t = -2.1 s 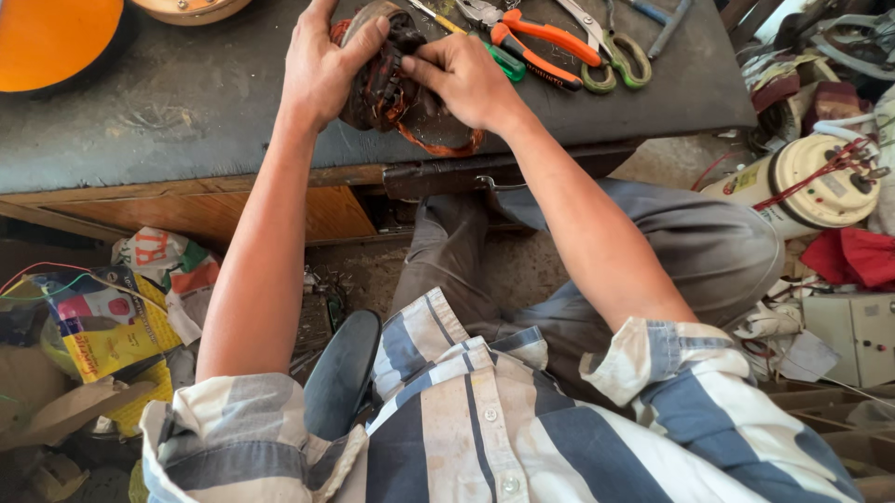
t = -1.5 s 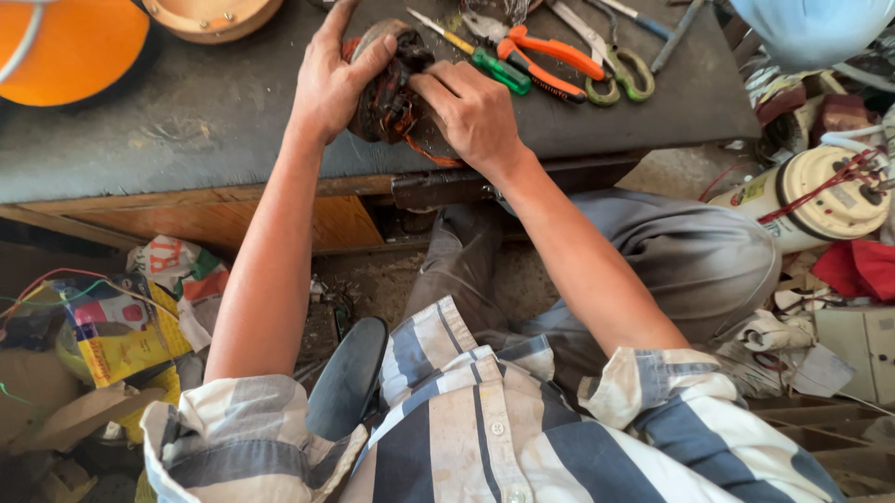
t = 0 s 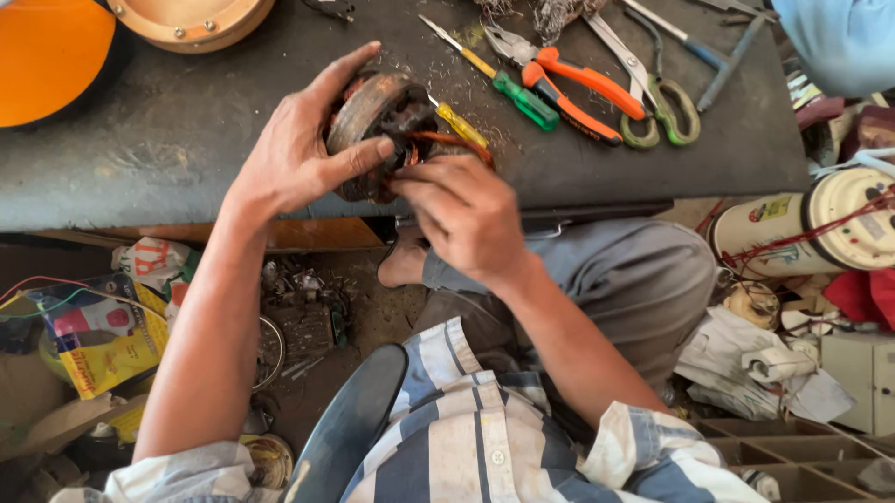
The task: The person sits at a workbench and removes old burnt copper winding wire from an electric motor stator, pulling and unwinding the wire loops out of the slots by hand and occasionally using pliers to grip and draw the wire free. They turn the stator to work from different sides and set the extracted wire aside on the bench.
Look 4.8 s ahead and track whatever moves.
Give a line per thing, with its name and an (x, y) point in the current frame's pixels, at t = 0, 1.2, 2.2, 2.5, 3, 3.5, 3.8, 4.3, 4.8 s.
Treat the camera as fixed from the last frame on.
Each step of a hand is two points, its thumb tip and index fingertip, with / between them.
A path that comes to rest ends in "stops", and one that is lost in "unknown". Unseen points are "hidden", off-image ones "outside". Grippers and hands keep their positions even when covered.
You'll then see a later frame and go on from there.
round motor stator with burnt copper windings: (378, 136) (396, 101) (436, 140) (428, 153) (358, 212) (227, 274) stops
left hand: (389, 148)/(367, 40) (399, 132)/(386, 33) (375, 109)/(357, 15) (390, 100)/outside (350, 30)/outside unknown
right hand: (416, 195)/(405, 177) (543, 191)/(545, 164) (891, 42)/outside (869, 31)/outside (717, 39)/(649, 1) (679, 1)/outside outside outside (158, 6)/outside

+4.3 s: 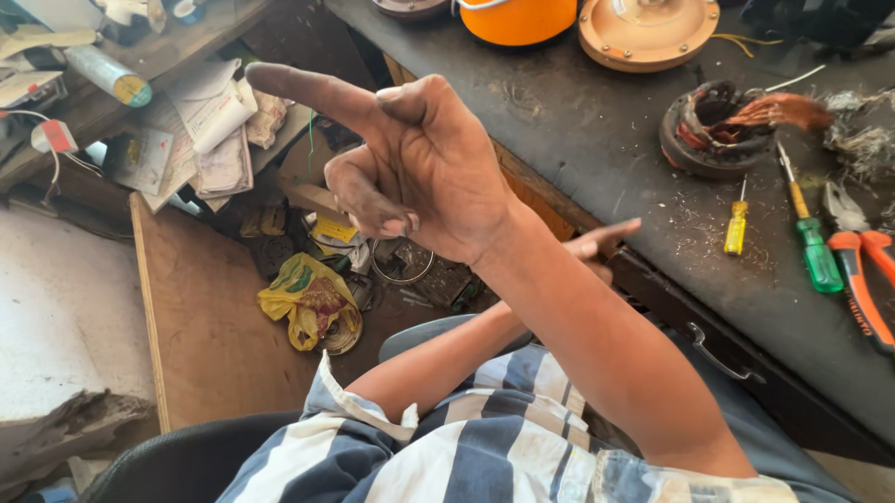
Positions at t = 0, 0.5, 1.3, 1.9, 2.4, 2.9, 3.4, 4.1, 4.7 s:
round motor stator with burnt copper windings: (716, 131) (716, 131) (716, 131) (716, 131) (719, 132) (746, 141) (831, 153) (848, 199) (871, 199)
left hand: (607, 261)/(636, 226) (638, 335)/(675, 340) (572, 239)/(579, 221) (596, 164)/(591, 110) (711, 132)/(693, 52) (705, 129)/(704, 47) (670, 184)/(695, 100) (660, 237)/(756, 140) (673, 215)/(743, 148)
right hand: (388, 86)/(268, 83) (691, 39)/outside (571, 169)/(505, 130) (469, 222)/(463, 121) (297, 226)/(229, 102) (416, 296)/(428, 193) (687, 296)/(681, 277) outside outside

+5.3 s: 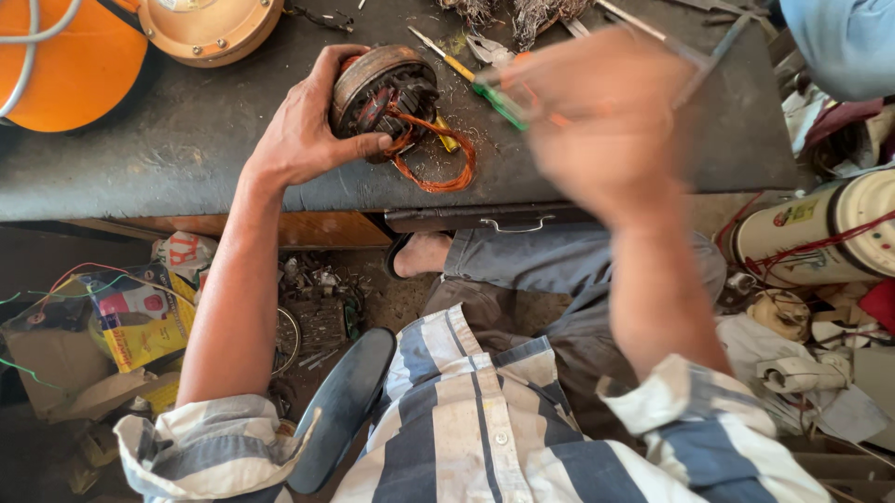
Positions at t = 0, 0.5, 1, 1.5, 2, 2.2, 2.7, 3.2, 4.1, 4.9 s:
round motor stator with burnt copper windings: (385, 101) (366, 112) (365, 116) (369, 122) (358, 138) (364, 138) (336, 124) (341, 130) (359, 121) (361, 118)
left hand: (387, 143)/(363, 50) (358, 158)/(335, 67) (362, 164)/(334, 78) (363, 185)/(341, 89) (364, 199)/(350, 94) (375, 192)/(358, 97) (318, 145)/(316, 105) (327, 168)/(337, 121) (361, 136)/(355, 98) (348, 145)/(331, 100)
right hand: (531, 106)/(528, 79) (449, 161)/(459, 101) (405, 242)/(408, 218) (416, 253)/(427, 242) (352, 296)/(338, 219) (278, 461)/(225, 444) (292, 356)/(260, 323) (385, 195)/(385, 165) unknown

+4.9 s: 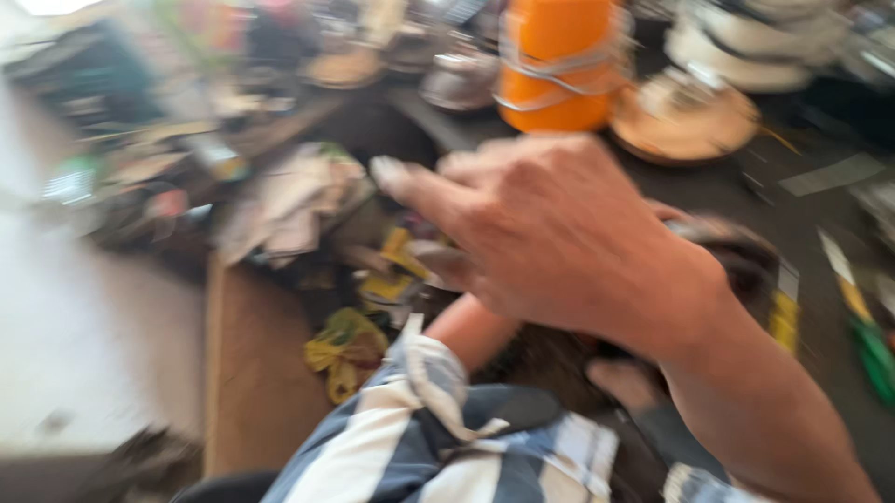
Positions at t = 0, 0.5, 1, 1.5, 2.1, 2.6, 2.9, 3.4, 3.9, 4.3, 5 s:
round motor stator with burnt copper windings: (727, 265) (704, 267) (698, 262) (698, 267) (702, 267) (709, 274) (711, 277) (718, 265) (722, 271) stops
orange-handled pliers: outside outside outside (754, 421) (704, 336) (692, 335) (693, 350) (691, 345) (700, 359) (695, 352) (685, 376)
left hand: (684, 270)/(698, 232) (672, 282)/(704, 250) (668, 279)/(704, 243) (664, 279)/(706, 244) (671, 277)/(714, 247) (677, 288)/(719, 258) (668, 296)/(711, 265) (704, 265)/(730, 241) (705, 274)/(733, 249) (702, 278)/(731, 253) (708, 284)/(731, 264)
right hand: (416, 255)/(387, 166) outside outside outside/(755, 498) (730, 413)/(707, 388) (683, 407)/(675, 386) (667, 416)/(664, 372) (670, 426)/(676, 409) (722, 447)/(699, 409) (683, 434)/(680, 406) (659, 467)/(659, 442)

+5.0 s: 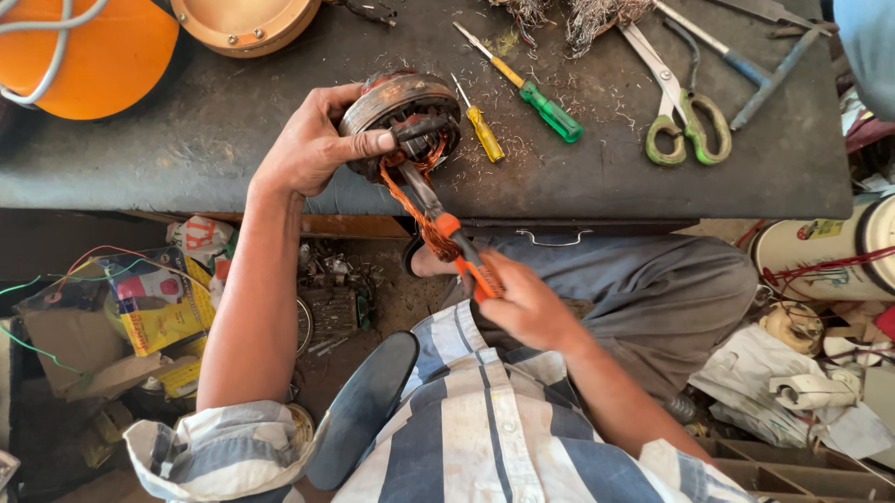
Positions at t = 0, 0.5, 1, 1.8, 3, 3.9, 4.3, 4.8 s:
round motor stator with burnt copper windings: (401, 126) (398, 125) (401, 123) (395, 111) (432, 99) (443, 89) stops
orange-handled pliers: (447, 231) (586, 127) (574, 111) stops
left hand: (394, 146)/(400, 107) (392, 145)/(400, 98) (395, 137)/(399, 91) (393, 90)/(375, 90) (456, 57)/(395, 43) (464, 40)/(405, 26) stops
right hand: (487, 308)/(474, 289) (586, 188)/(603, 136) (433, 209)/(432, 180) (518, 230)/(502, 234) (449, 138)/(459, 120) (452, 111)/(466, 102) (451, 106)/(462, 99) (460, 121)/(476, 103)

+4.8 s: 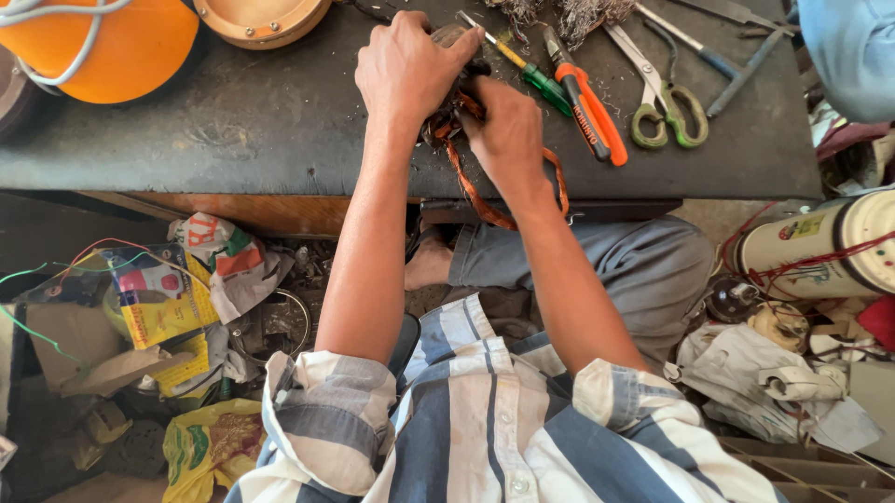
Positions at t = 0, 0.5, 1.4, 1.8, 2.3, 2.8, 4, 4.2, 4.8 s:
round motor stator with burnt copper windings: (454, 81) (451, 83) (427, 110) (413, 118) (409, 109) (418, 114) (417, 118) (417, 118) (426, 120)
left hand: (475, 35)/(418, 23) (475, 34)/(416, 20) (437, 88)/(417, 82) (415, 113)/(405, 82) (401, 92)/(395, 78) (425, 108)/(414, 79) (417, 126)/(404, 71) (418, 130)/(403, 51) (428, 120)/(403, 34)
right hand: (465, 115)/(480, 97) (467, 101)/(469, 89) (456, 144)/(460, 129) (456, 199)/(438, 177) (455, 166)/(463, 127) (450, 113)/(446, 107) (440, 159)/(440, 143) (445, 159)/(447, 143) (442, 163)/(455, 148)

